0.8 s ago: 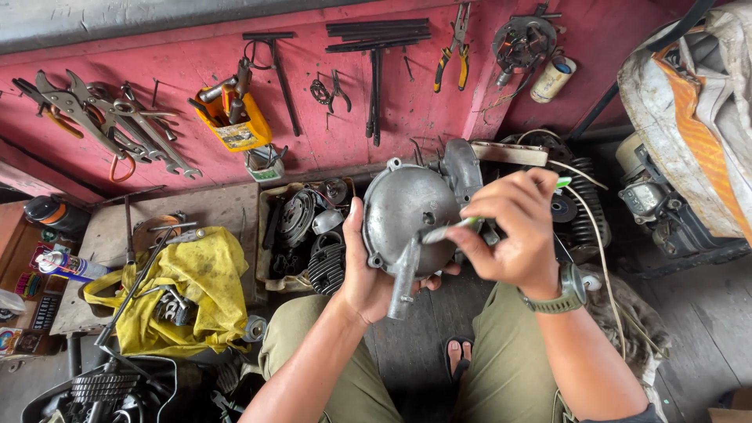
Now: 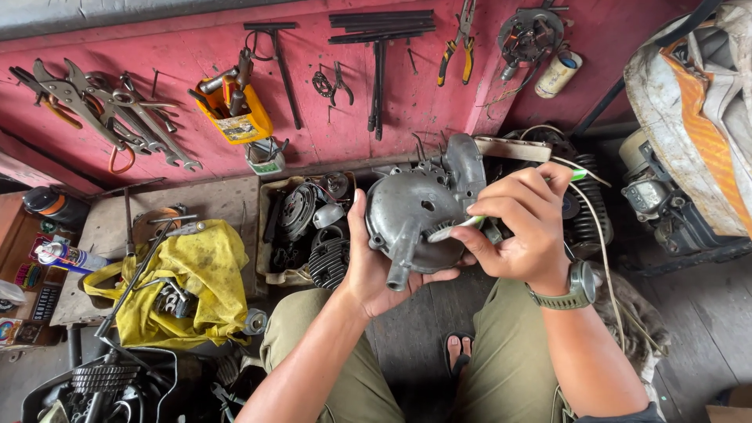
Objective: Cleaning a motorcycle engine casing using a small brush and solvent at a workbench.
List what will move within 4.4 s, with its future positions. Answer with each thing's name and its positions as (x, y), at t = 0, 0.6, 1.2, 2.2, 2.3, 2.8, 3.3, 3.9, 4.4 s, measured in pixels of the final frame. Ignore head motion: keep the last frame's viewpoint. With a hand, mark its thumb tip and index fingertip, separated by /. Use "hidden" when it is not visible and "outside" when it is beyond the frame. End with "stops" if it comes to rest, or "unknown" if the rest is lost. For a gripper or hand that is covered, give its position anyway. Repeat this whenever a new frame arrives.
round grey metal engine casing: (414, 219) (405, 213) (385, 209) (372, 206) (372, 206) (374, 204) (373, 203) (373, 205) (363, 203)
green and white toothbrush: (503, 207) (498, 215) (492, 216) (484, 220) (477, 227) (483, 222) (480, 226) (472, 234) (481, 228)
left hand: (354, 188)/(453, 211) (350, 186)/(435, 206) (321, 194)/(415, 192) (310, 216)/(399, 176) (306, 213)/(398, 174) (313, 206)/(384, 166) (298, 205)/(379, 160) (309, 209)/(385, 166) (298, 211)/(377, 163)
right hand: (449, 226)/(471, 213) (435, 239)/(458, 223) (431, 228)/(454, 220) (424, 242)/(445, 227) (414, 249)/(435, 236) (430, 241)/(447, 227) (424, 249)/(446, 231) (414, 259)/(439, 240) (431, 248)/(453, 232)

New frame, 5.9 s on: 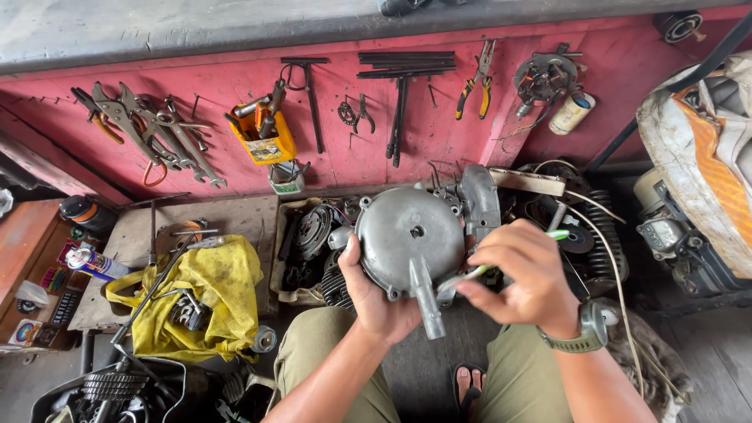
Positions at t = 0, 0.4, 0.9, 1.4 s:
round grey metal engine casing: (410, 240) (419, 261) (426, 263) (430, 264)
green and white toothbrush: (499, 261) (506, 256) (504, 255) (513, 233)
left hand: (349, 232)/(409, 214) (360, 247)/(435, 237) (369, 228)/(441, 235) (370, 225)/(442, 238)
right hand: (457, 282)/(470, 264) (461, 277)/(482, 261) (461, 264)/(479, 259) (496, 228)/(490, 227)

